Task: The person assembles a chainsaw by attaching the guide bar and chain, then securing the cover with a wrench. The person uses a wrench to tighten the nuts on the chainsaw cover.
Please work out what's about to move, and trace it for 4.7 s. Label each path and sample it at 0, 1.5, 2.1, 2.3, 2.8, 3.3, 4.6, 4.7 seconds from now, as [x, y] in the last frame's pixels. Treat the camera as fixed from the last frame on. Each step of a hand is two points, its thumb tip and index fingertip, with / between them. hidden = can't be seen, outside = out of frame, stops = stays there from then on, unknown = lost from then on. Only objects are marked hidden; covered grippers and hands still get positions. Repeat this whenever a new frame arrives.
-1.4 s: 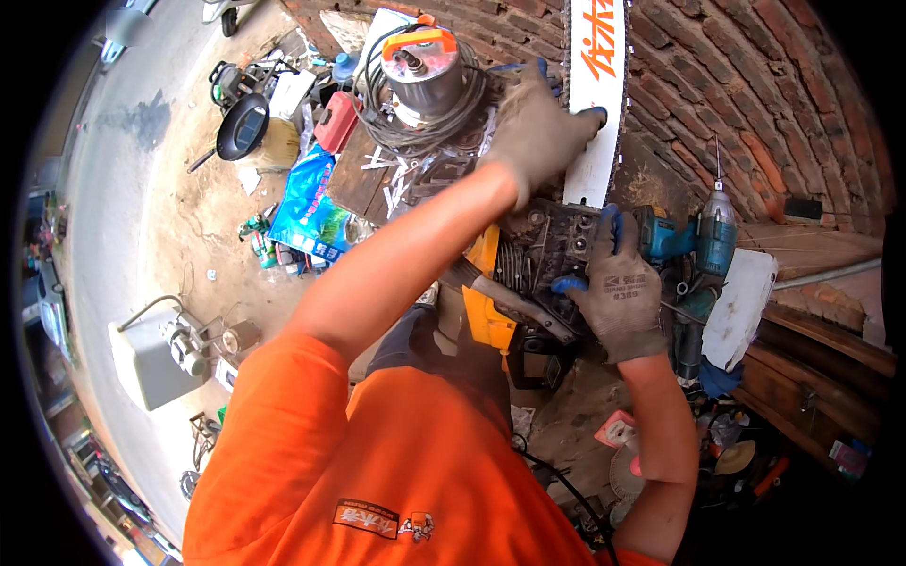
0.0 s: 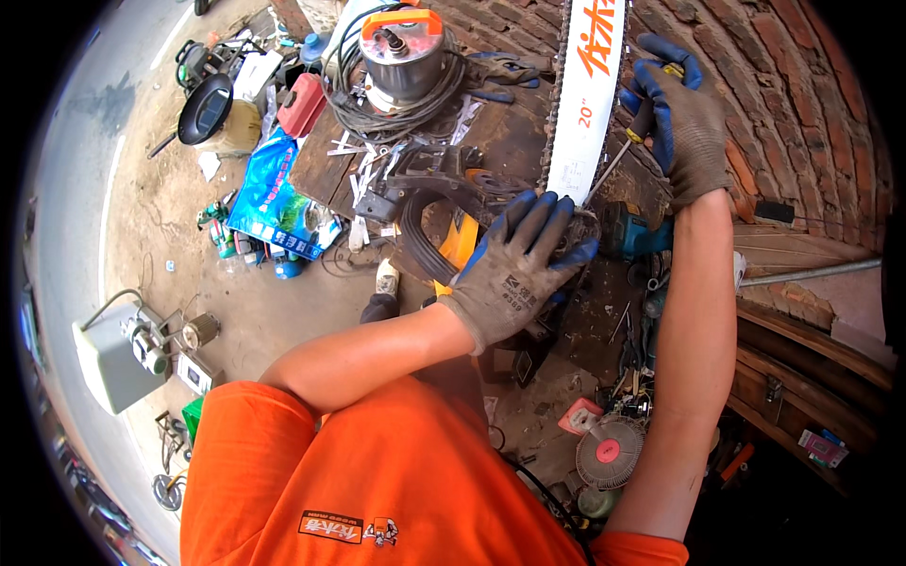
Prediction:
black and yellow screwdriver: [636, 132] [616, 119] [612, 119] [603, 118] [605, 119] [611, 121] [643, 275] [556, 288]
left hand: [551, 275]/[590, 247] [552, 275]/[591, 246] [552, 278]/[591, 246] [552, 276]/[590, 247] [552, 273]/[591, 247] [552, 276]/[591, 247] [568, 71]/[555, 41] [572, 35]/[579, 40]
right hand: [646, 60]/[646, 45] [606, 64]/[625, 50] [592, 61]/[619, 42] [592, 58]/[598, 43] [600, 55]/[597, 47] [623, 48]/[608, 39] [604, 260]/[653, 216] [522, 289]/[604, 217]

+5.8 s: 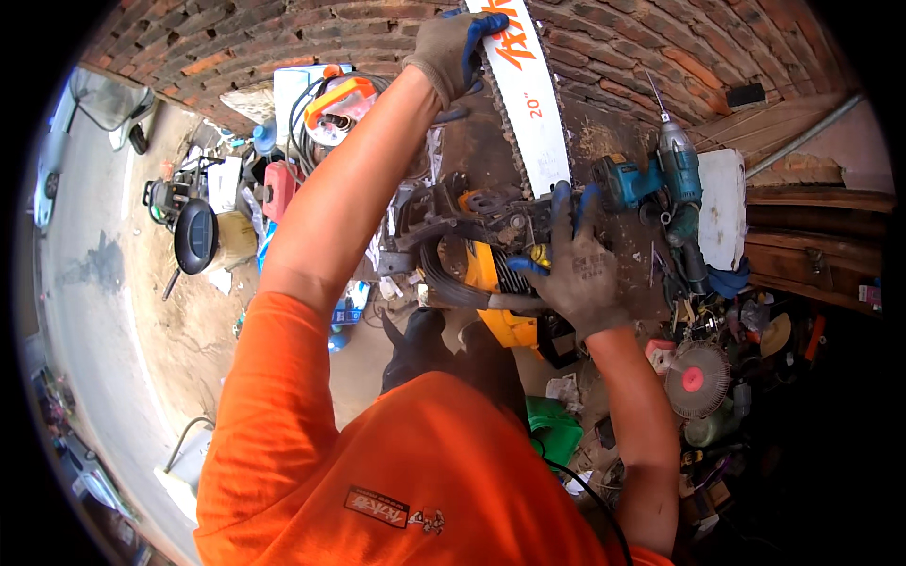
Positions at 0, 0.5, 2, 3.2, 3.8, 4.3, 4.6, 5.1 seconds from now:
orange and black chainsaw with white guide bar: [527, 241] [530, 244] [501, 258] [532, 238] stops
black and yellow screwdriver: [541, 256] hidden hidden [596, 104] [584, 95] [576, 101] [565, 100] [555, 103]
left hand: [498, 35]/[497, 18] [554, 265]/[577, 210] [527, 276]/[555, 209] [580, 265]/[593, 208] [582, 263]/[593, 207] [579, 258]/[594, 208] stops
right hand: [521, 266]/[572, 186] [519, 263]/[554, 201] [572, 302]/[578, 271] [584, 52]/[592, 6] [559, 49]/[566, 8] [544, 54]/[561, 8] [535, 60]/[541, 17] [521, 49]/[513, 32]

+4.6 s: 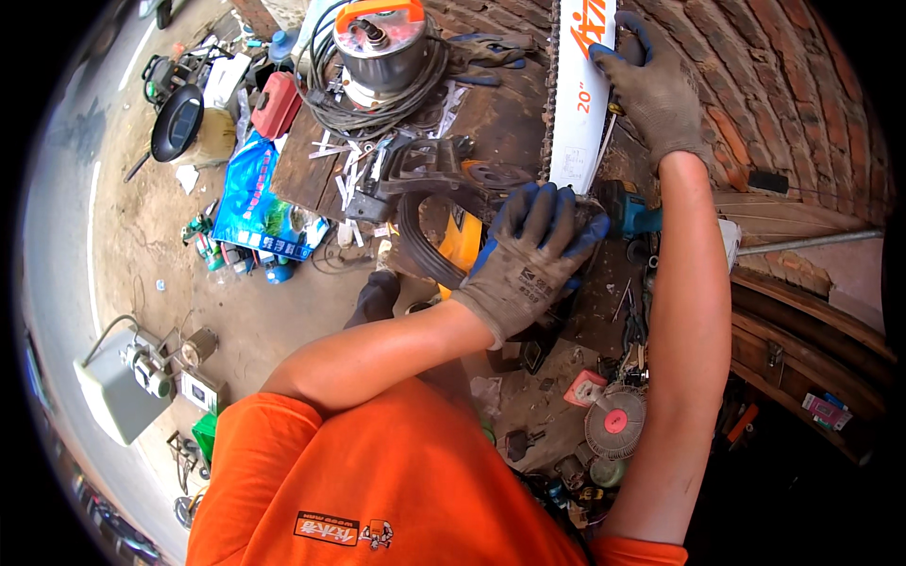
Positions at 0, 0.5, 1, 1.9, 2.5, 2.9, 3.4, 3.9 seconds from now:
orange and black chainsaw with white guide bar: [524, 232] [523, 230] [522, 230] [521, 231] [522, 231] [522, 232] [523, 235] [540, 260]
black and yellow screwdriver: [614, 109] [607, 107] [606, 109] [604, 106] [602, 108] [605, 111] [708, 161] [643, 334]
right hand: [603, 59]/[626, 24] [599, 41]/[595, 23] [602, 40]/[590, 26] [606, 35]/[597, 30] [607, 33]/[595, 21] [603, 34]/[598, 30] [760, 131]/[776, 97] [662, 358]/[667, 352]

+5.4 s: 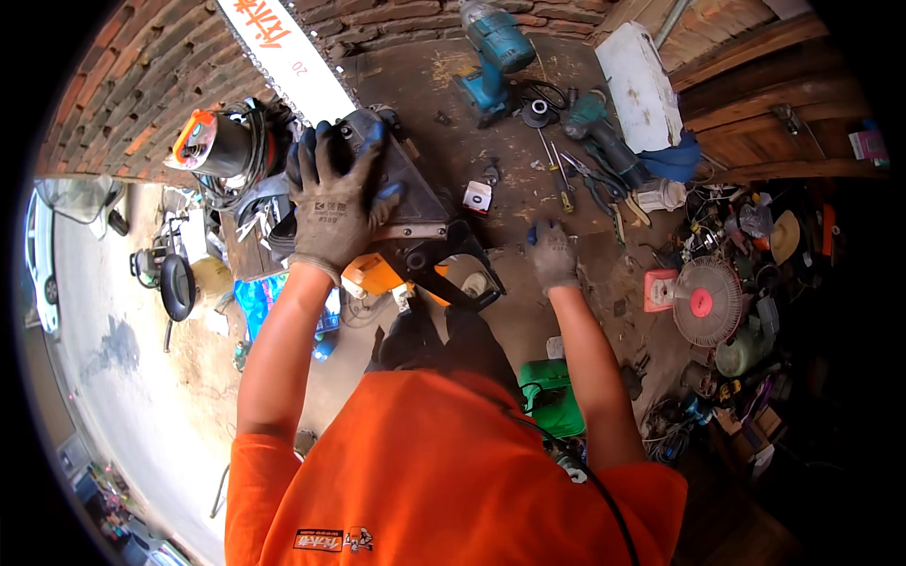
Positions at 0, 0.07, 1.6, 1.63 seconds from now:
orange and black chainsaw with white guide bar: [389, 201] [392, 200] [373, 190] [372, 189]
left hand: [389, 190]/[384, 132] [389, 190]/[384, 132] [396, 206]/[394, 157] [396, 206]/[394, 157]
right hand: [532, 235]/[539, 226] [531, 231]/[540, 224] [379, 130]/[378, 104] [378, 129]/[378, 103]

